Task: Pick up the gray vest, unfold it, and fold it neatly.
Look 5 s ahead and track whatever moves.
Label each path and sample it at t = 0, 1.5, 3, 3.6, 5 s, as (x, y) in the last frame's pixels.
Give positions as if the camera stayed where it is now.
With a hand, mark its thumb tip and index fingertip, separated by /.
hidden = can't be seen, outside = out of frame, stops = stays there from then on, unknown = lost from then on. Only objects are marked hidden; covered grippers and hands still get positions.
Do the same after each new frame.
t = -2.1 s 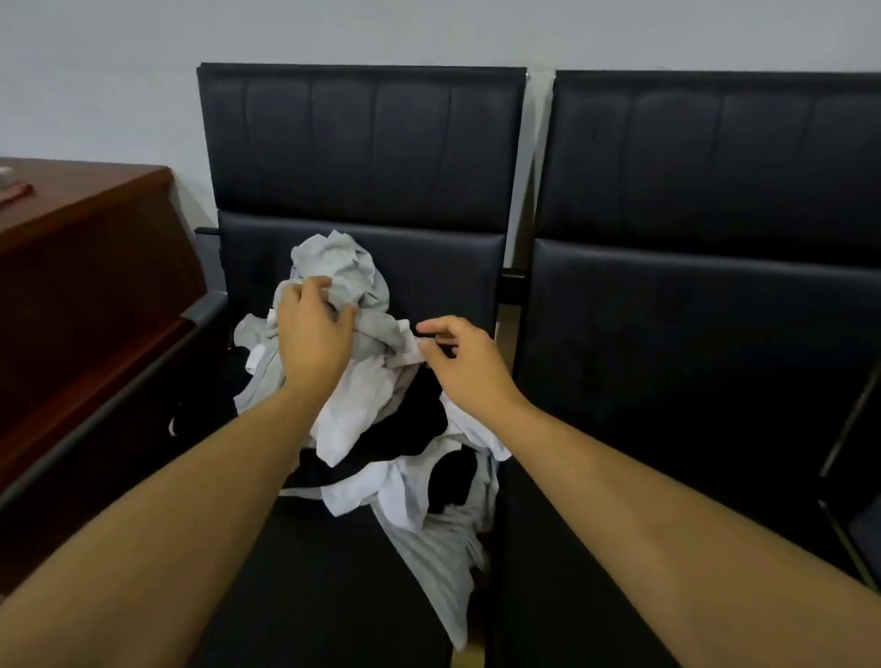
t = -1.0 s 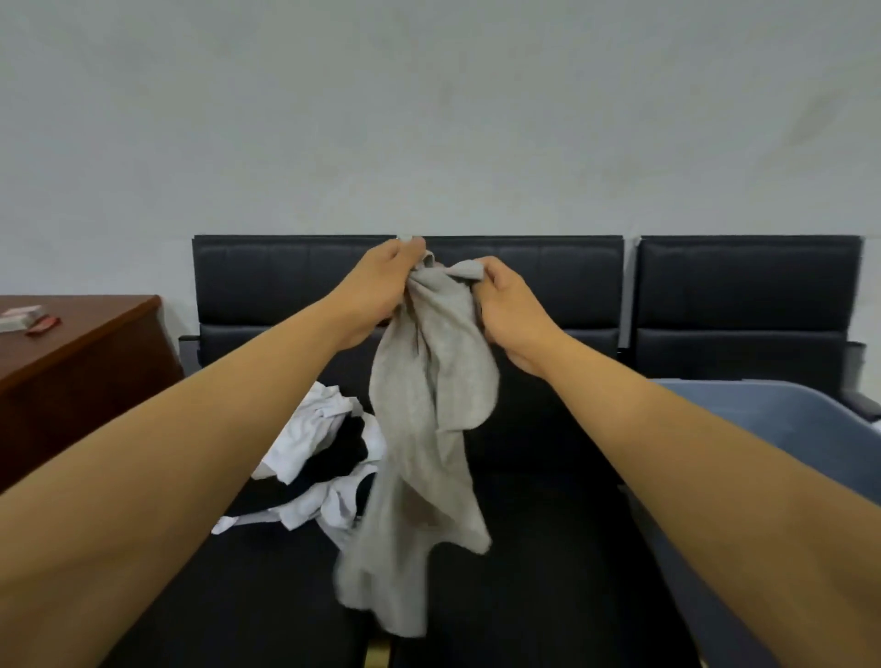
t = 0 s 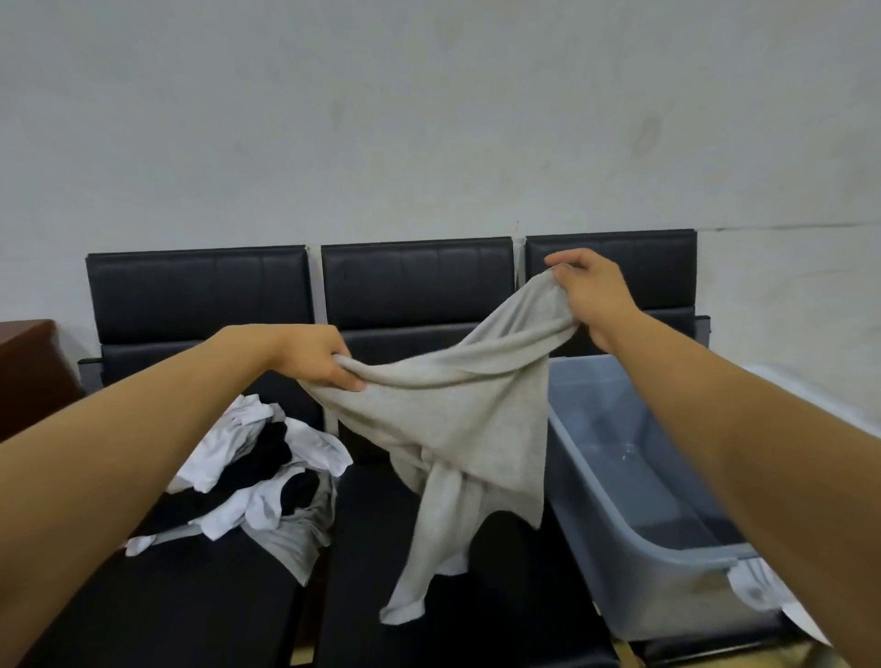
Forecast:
gray vest: (468, 413) (308, 495) (370, 370) (389, 462) (412, 580)
left hand: (365, 388)/(329, 388) (282, 360)/(249, 376) (200, 333)/(205, 329) (253, 474)/(247, 466) (326, 501)/(313, 510)
right hand: (561, 269)/(542, 262) (318, 521)/(321, 488) (517, 291)/(524, 299) (517, 447)/(535, 456) (489, 493)/(507, 500)

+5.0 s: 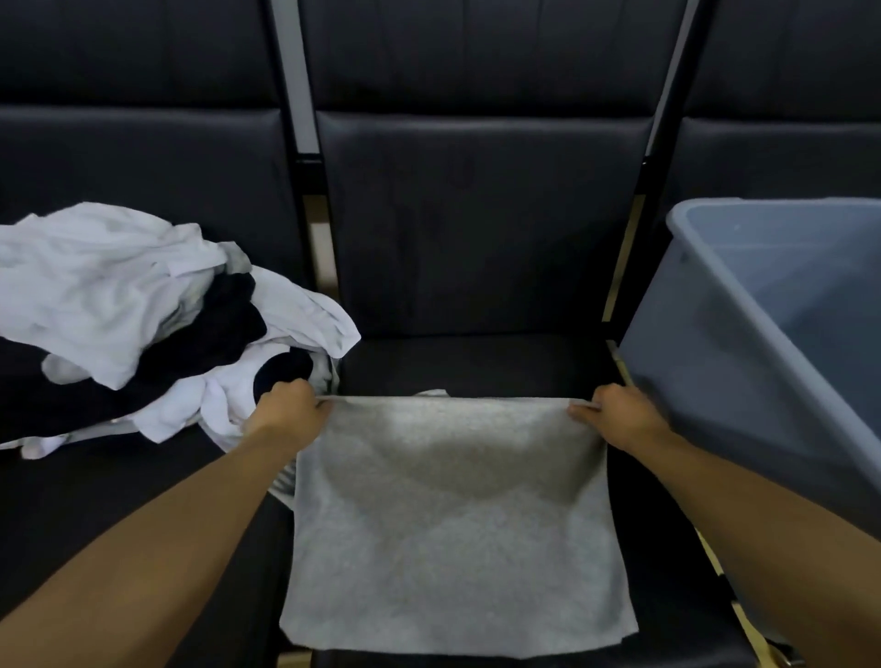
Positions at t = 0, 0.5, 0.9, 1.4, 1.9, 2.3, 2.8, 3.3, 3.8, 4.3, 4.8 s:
gray vest: (454, 521) (459, 531) (461, 509) (453, 518) (455, 521) (458, 521) (456, 505) (462, 510) (464, 549) (462, 532) (468, 533)
left hand: (324, 400)/(305, 412) (461, 501)/(414, 446) (424, 519)/(444, 440) (428, 506)/(465, 432) (377, 493)/(339, 499) (379, 484)/(364, 509) (354, 451)/(346, 483) (350, 457)/(345, 426) (435, 539)/(439, 544) (425, 534)/(432, 492) (446, 505)/(408, 515)
right hand: (568, 405)/(597, 418) (444, 446)/(429, 419) (470, 461)/(497, 427) (485, 458)/(518, 442) (524, 459)/(558, 454) (524, 471)/(537, 475) (557, 426)/(552, 413) (541, 442)/(551, 423) (495, 501)/(482, 481) (489, 536)/(494, 509) (487, 513)/(522, 509)

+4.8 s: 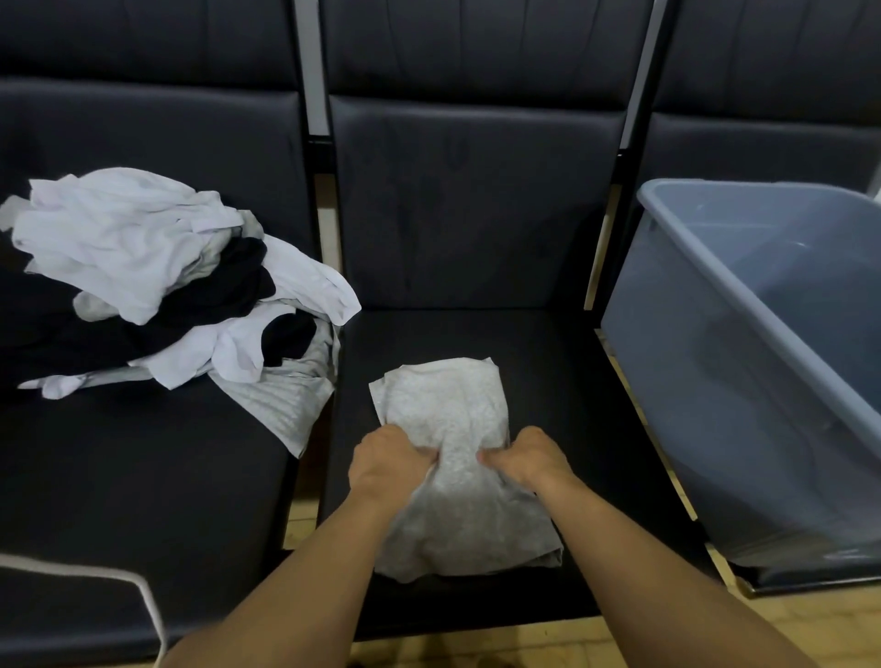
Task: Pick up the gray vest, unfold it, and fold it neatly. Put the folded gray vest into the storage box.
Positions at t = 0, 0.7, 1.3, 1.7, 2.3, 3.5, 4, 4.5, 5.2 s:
gray vest: (458, 471) (463, 376) (462, 468) (459, 472) (452, 472) (792, 202) (772, 250) (749, 343) hidden
left hand: (438, 443)/(402, 454) (423, 360)/(414, 347) (427, 407)/(409, 375) (450, 432)/(428, 396) (424, 432)/(373, 406) (787, 133)/(768, 140) (790, 203)/(798, 198) (737, 200)/(746, 208) (397, 260)/(406, 260)
right hand: (476, 452)/(508, 453) (506, 359)/(507, 349) (487, 414)/(508, 382) (472, 430)/(481, 401) (493, 476)/(521, 482) (863, 190)/(845, 201) (794, 270)/(780, 274) (815, 304)/(798, 310) (535, 221)/(517, 218)

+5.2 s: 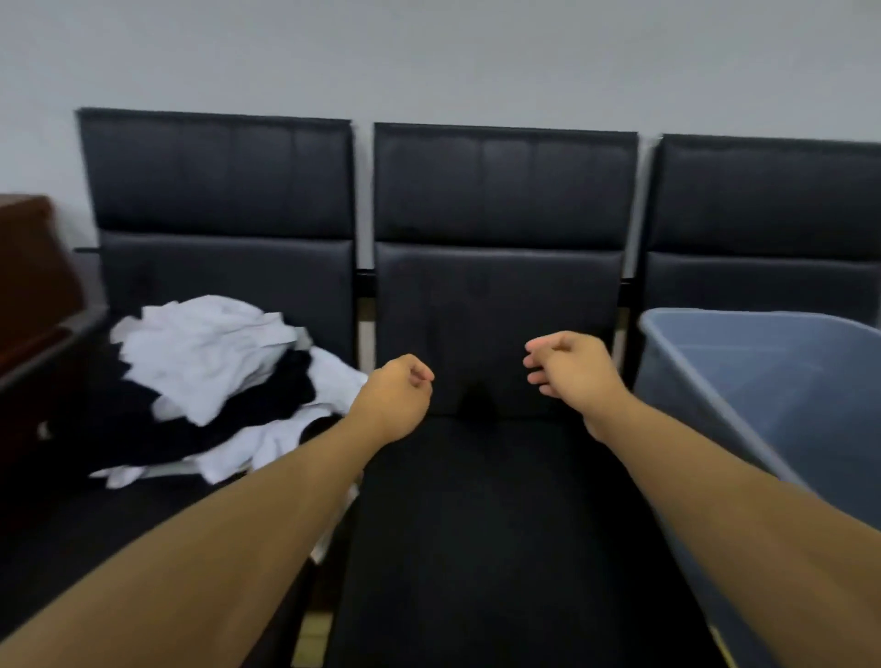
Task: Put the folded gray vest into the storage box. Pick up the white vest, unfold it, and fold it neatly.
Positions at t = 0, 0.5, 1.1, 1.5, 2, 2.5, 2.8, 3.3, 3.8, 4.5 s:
white vest: (204, 351) (204, 351) (202, 331) (241, 314) (374, 360) (489, 439) (442, 398) (479, 382) (621, 429) (542, 446)
left hand: (424, 380)/(432, 380) (235, 402)/(211, 385) (173, 311)/(179, 314) (185, 154)/(209, 156) (350, 157)/(356, 194) (471, 290)/(422, 307) (397, 284)/(411, 273) (411, 244)/(383, 278) (595, 403)/(570, 364) (460, 175)/(466, 198)
right hand: (542, 352)/(527, 350) (347, 421)/(340, 429) (304, 396)/(296, 400) (233, 313)/(252, 306) (498, 229)/(525, 233) (631, 217)/(650, 235) (655, 216)/(659, 235) (741, 47)/(713, 41) (750, 10)/outside (771, 150)/(744, 191)

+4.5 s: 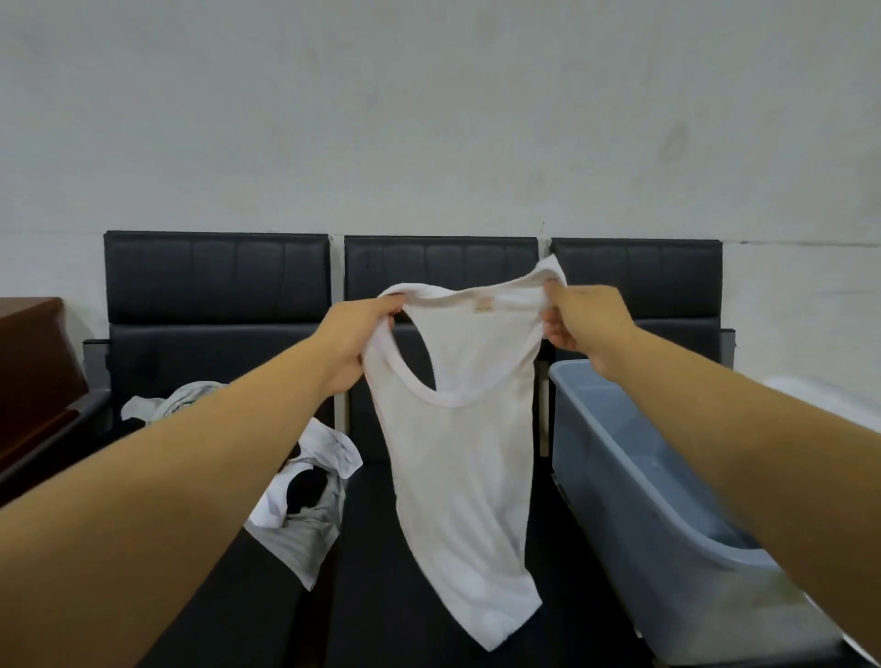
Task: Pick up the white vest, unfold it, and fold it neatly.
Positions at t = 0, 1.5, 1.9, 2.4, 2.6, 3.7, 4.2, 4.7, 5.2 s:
white vest: (461, 448) (437, 411) (436, 350) (450, 419) (442, 460) (443, 530) (451, 544) (441, 541) (446, 569)
left hand: (402, 301)/(407, 310) (384, 305)/(342, 229) (379, 174)/(331, 86) (388, 258)/(367, 178) (406, 330)/(388, 280) (372, 549)/(378, 566) (389, 556)/(379, 571) (341, 568)/(338, 574) (327, 629)/(320, 632)
right hand: (550, 285)/(543, 303) (517, 269)/(528, 228) (529, 212)/(575, 82) (516, 268)/(545, 181) (489, 345)/(502, 284) (495, 581)/(468, 580) (512, 607)/(532, 619) (531, 559)/(542, 572) (566, 586)/(582, 561)

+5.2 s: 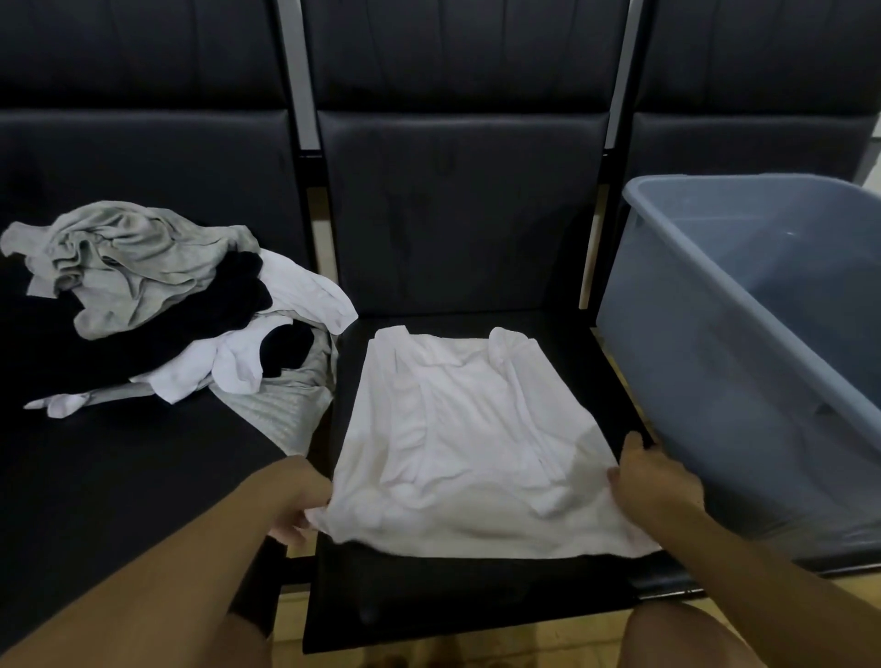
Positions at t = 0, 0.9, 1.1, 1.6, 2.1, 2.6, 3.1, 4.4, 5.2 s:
white vest: (468, 448) (496, 445) (480, 458) (465, 456) (468, 446) (483, 459) (483, 423) (461, 461) (465, 439)
left hand: (321, 514)/(313, 516) (418, 433)/(451, 391) (399, 405)/(441, 359) (434, 598)/(410, 550) (381, 560)/(397, 553) (390, 508)/(365, 508) (416, 361)/(394, 384) (403, 431)/(379, 431) (420, 382)/(415, 400)
right hand: (616, 466)/(637, 438) (488, 498)/(523, 473) (436, 501)/(473, 482) (600, 512)/(582, 491) (606, 513)/(597, 508) (608, 497)/(616, 506) (568, 364)/(567, 369) (478, 433)/(526, 414) (494, 396)/(499, 415)

